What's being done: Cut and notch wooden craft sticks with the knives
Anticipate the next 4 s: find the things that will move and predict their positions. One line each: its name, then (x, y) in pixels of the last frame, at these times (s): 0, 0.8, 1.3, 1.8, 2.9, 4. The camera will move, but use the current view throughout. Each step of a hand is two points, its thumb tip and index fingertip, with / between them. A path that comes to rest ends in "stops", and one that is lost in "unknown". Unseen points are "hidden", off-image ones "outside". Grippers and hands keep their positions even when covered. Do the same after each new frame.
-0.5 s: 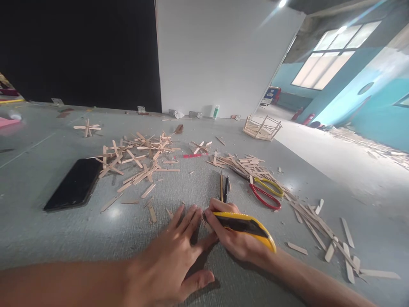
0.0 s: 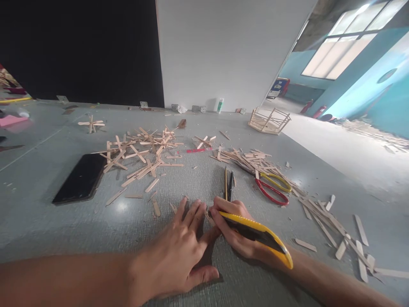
yellow and black utility knife: (254, 231) (256, 217) (253, 219) (252, 219) (253, 223) (255, 218)

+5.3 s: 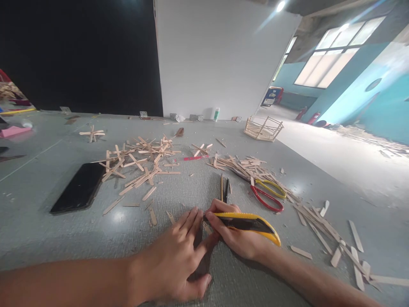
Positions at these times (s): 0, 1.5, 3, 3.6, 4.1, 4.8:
yellow and black utility knife: (245, 223) (250, 231) hidden (252, 235) (251, 243) (262, 251)
left hand: (211, 280)/(218, 229) (212, 278)/(213, 231) (211, 279)/(213, 229) (212, 279)/(213, 232) (196, 243)/(206, 223) (190, 210)/(189, 223)
right hand: (205, 212)/(216, 225) (209, 217)/(220, 233) unknown

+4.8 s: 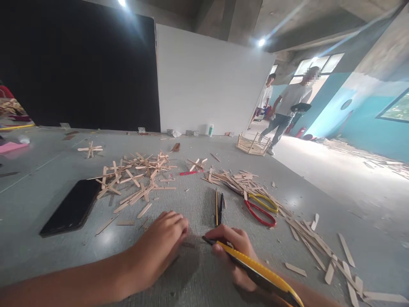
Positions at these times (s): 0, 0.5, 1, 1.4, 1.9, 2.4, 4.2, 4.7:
yellow and black utility knife: (256, 269) (254, 264) (250, 265) (247, 264) (245, 266) (246, 267) (246, 270) (247, 271)
wooden craft stick marked with a rectangle: hidden (195, 200) (188, 216) (184, 217) (184, 213) (192, 217) hidden (196, 251)
left hand: (186, 227)/(184, 241) (183, 209)/(185, 205) (181, 211)/(170, 234) (185, 209)/(172, 237) (182, 216)/(185, 232) (184, 218)/(187, 217) unknown
right hand: (213, 246)/(207, 245) (213, 237)/(209, 238) (210, 240)/(207, 242) (208, 243)/(205, 244) (208, 242)/(204, 242) (207, 246)/(204, 247) (208, 245)/(214, 254) (209, 243)/(206, 244)

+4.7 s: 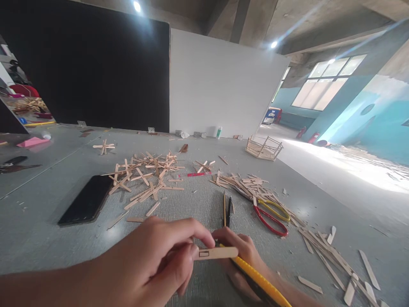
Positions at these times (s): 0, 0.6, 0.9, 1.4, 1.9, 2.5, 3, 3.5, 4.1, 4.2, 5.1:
wooden craft stick marked with a rectangle: (208, 253) (201, 265) (200, 261) stops
left hand: (198, 248)/(209, 251) (199, 256)/(190, 261) (199, 249)/(186, 260) (198, 247)/(188, 258) (196, 254)/(188, 259) (195, 254)/(188, 258) (196, 256)/(189, 259) (194, 256)/(188, 259) (198, 258)/(189, 259) (197, 257)/(189, 260) (194, 254)/(189, 258)
right hand: (217, 247)/(214, 247) (214, 255)/(209, 260) (209, 258)/(204, 263) (205, 261)/(202, 262) (204, 256)/(201, 263) (205, 258)/(202, 265) (208, 264)/(209, 271) (207, 258)/(209, 269) (204, 260)/(205, 265) stops

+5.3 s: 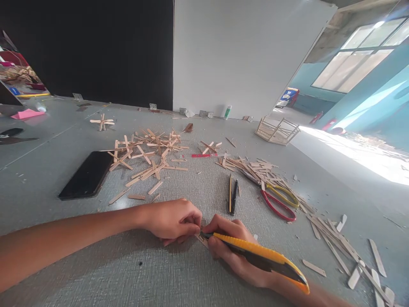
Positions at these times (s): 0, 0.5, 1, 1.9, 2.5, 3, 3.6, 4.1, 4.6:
yellow and black utility knife: (259, 255) (259, 257) (263, 266) (259, 268) (254, 269) stops
wooden craft stick marked with a rectangle: (202, 240) (202, 239) (202, 239) (217, 201) (219, 217) (218, 217) (217, 215) (212, 204) (210, 206)
left hand: (198, 234)/(192, 237) (199, 233)/(191, 236) (199, 233)/(192, 237) (208, 210)/(199, 226) (210, 223)/(214, 228) (206, 225)/(219, 224) (207, 224)/(219, 220) (206, 228)/(223, 234) (209, 233)/(224, 219)
right hand: (208, 238)/(207, 242) (207, 239)/(205, 245) (208, 241)/(210, 249) (220, 241)/(215, 238) (215, 241)/(210, 239) (216, 244)/(210, 241) stops

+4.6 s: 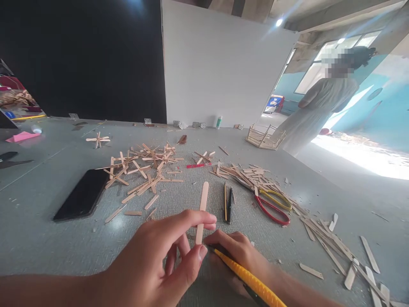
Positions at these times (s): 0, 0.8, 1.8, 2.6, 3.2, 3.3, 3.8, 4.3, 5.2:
yellow and black utility knife: (249, 280) (248, 280) (247, 278) (247, 278) (249, 281) (250, 281) (242, 272) (242, 264) (254, 239)
wooden craft stick marked with a rectangle: (202, 217) (203, 219) (204, 219) (204, 225) (210, 235) (210, 235) (230, 274) (200, 219) (198, 241)
left hand: (202, 244)/(216, 228) (205, 255)/(217, 214) (199, 252)/(212, 209) (203, 260)/(208, 197) (225, 283)/(214, 201) (223, 282)/(211, 199) (212, 252)/(210, 209) (191, 217)/(192, 230) (195, 242)/(188, 245)
right hand: (212, 255)/(207, 255) (210, 256)/(206, 256) (210, 257)/(205, 256) (209, 258)/(206, 257) (208, 255)/(212, 262) (208, 255)/(213, 263) (207, 263)/(207, 261) (218, 229)/(210, 219) (230, 191)/(224, 187)

